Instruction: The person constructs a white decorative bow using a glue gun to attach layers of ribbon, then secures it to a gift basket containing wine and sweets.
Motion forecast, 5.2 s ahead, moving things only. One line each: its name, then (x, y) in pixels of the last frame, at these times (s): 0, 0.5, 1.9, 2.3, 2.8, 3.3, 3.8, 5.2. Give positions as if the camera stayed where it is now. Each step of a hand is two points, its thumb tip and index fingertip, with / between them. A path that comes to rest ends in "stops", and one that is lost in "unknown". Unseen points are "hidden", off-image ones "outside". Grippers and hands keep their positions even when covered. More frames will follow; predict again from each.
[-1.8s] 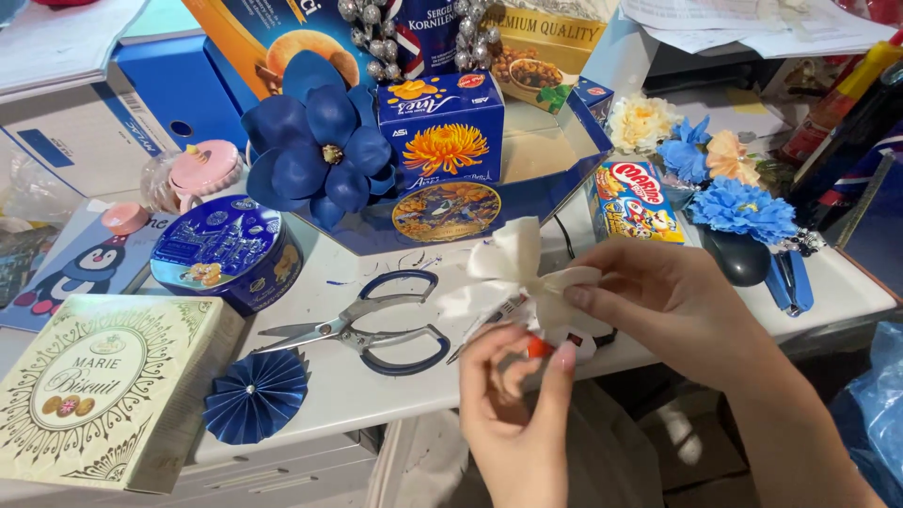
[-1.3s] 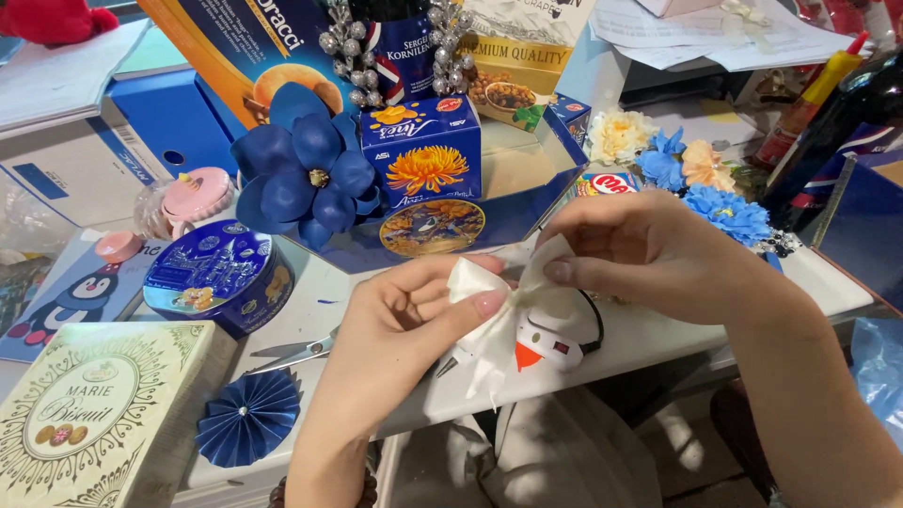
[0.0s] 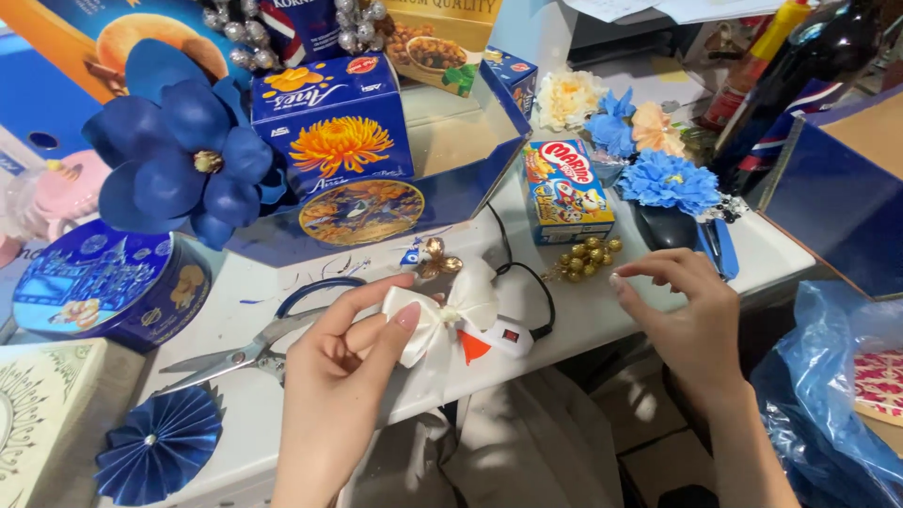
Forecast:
white ribbon bow with pearl center: (449, 317) (427, 357) (448, 378) (440, 389) (422, 393) (431, 392) (382, 329) outside
left hand: (411, 314)/(413, 281) (423, 322)/(437, 314) (457, 361)/(456, 342) (443, 374)/(475, 362) (437, 390)/(470, 372) (440, 364)/(446, 340) (375, 308)/(372, 253) outside
right hand: (620, 280)/(622, 276) (485, 354)/(490, 342) (502, 361)/(519, 311) (505, 375)/(519, 314) (504, 374)/(528, 318) (516, 361)/(534, 308) (462, 295)/(461, 240) outside

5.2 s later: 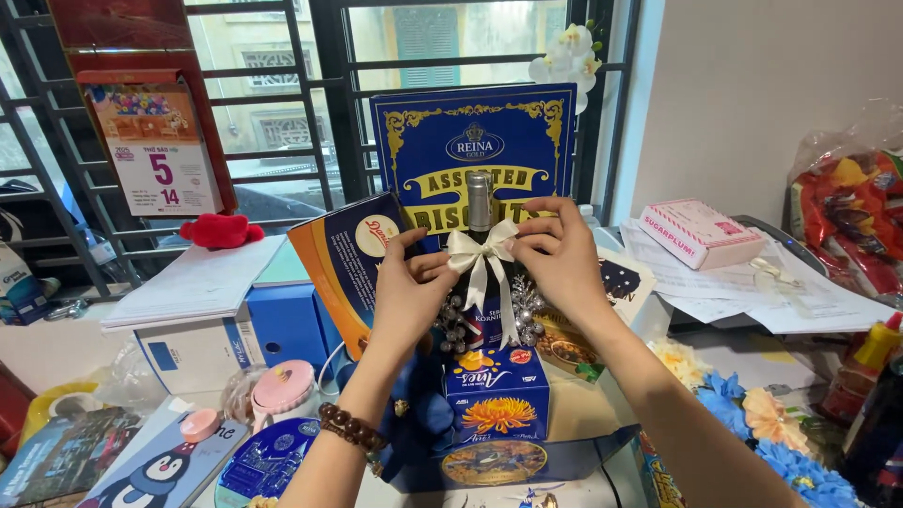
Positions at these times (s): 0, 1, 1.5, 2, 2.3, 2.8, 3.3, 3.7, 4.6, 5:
white ribbon bow with pearl center: (483, 254) (768, 474) (700, 448) (706, 461) stops
left hand: (453, 275)/(425, 233) outside unknown
right hand: (510, 247)/(527, 207) (814, 492)/(826, 464) (734, 445)/(742, 423) outside unknown

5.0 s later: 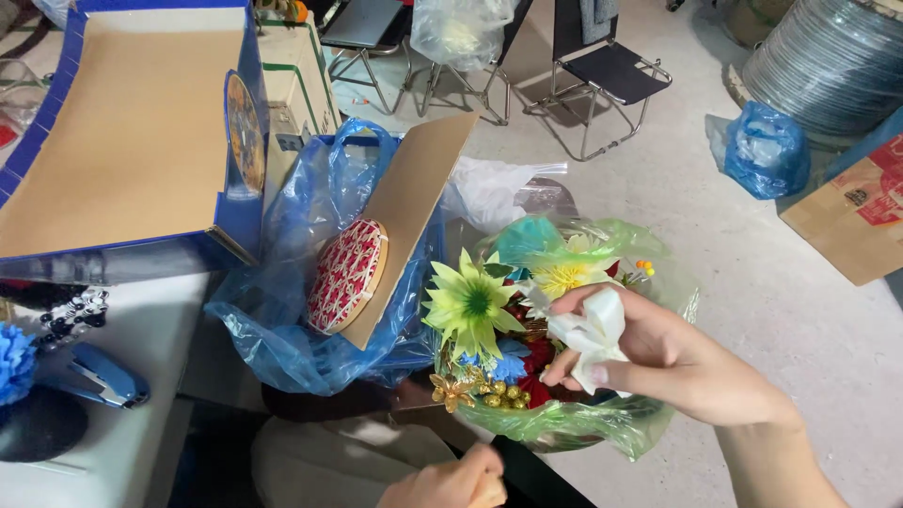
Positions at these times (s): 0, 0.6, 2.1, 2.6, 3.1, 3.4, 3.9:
white satin ribbon bow: (590, 333) (471, 428) outside hidden hidden hidden hidden
left hand: (509, 482)/(489, 478) (400, 443)/(362, 334) outside unknown
right hand: (586, 367)/(552, 312) (477, 451)/(404, 318) outside unknown

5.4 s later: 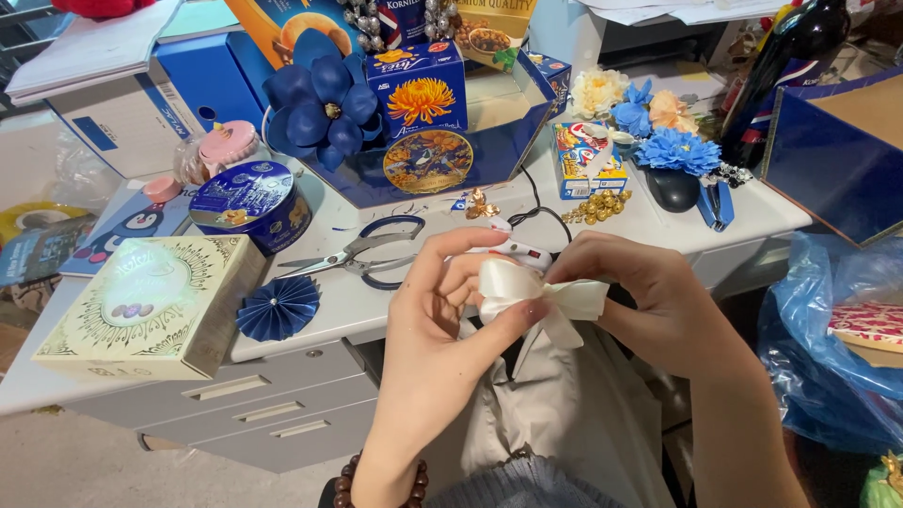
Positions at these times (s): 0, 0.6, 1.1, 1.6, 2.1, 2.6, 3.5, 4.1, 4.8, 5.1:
white satin ribbon bow: (543, 298) (514, 290) (511, 274) (525, 273) (524, 290) (533, 300) (543, 302) (458, 280) (452, 245) (468, 236)
left hand: (543, 306)/(504, 243) (527, 297)/(477, 282) (511, 290)/(465, 251) (453, 264)/(468, 249) (506, 287)/(512, 250) (472, 282)/(461, 254) (522, 317)/(515, 281) (417, 315)/(455, 267) (462, 256)/(433, 267) (476, 240)/(470, 234)
right hand: (567, 288)/(550, 290) (548, 279)/(547, 268) (544, 265)/(540, 258) (541, 242)/(542, 247) (552, 230)/(510, 260) (555, 297)/(557, 309) (578, 295)/(579, 299) (490, 259)/(484, 256) (473, 269)/(462, 293) (480, 258)/(463, 269)

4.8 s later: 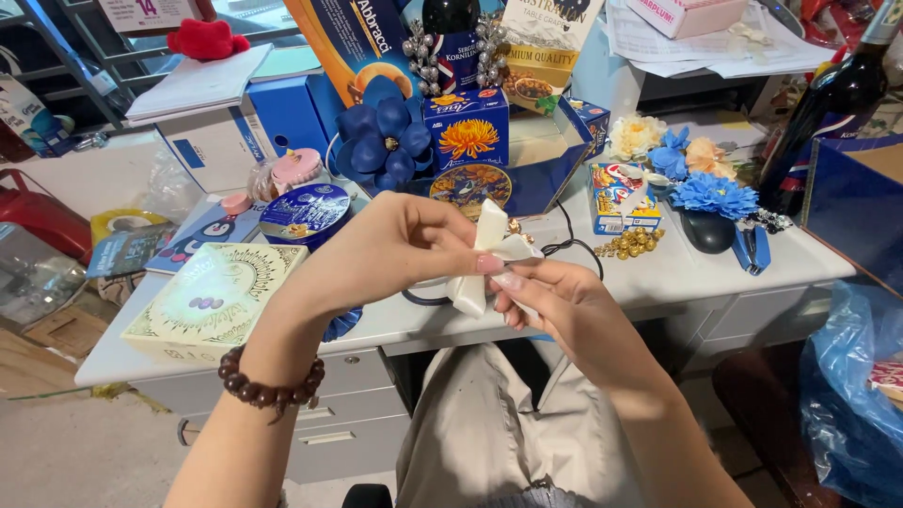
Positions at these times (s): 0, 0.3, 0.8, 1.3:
white satin ribbon bow: (488, 258) (502, 254) (507, 254) (455, 62)
left hand: (496, 265)/(472, 273) (509, 255)/(505, 251) (507, 250)/(505, 242) (466, 64)/(458, 53)
right hand: (505, 282)/(494, 303) (512, 275)/(496, 284) (525, 284)/(513, 287) (540, 313)/(528, 315)

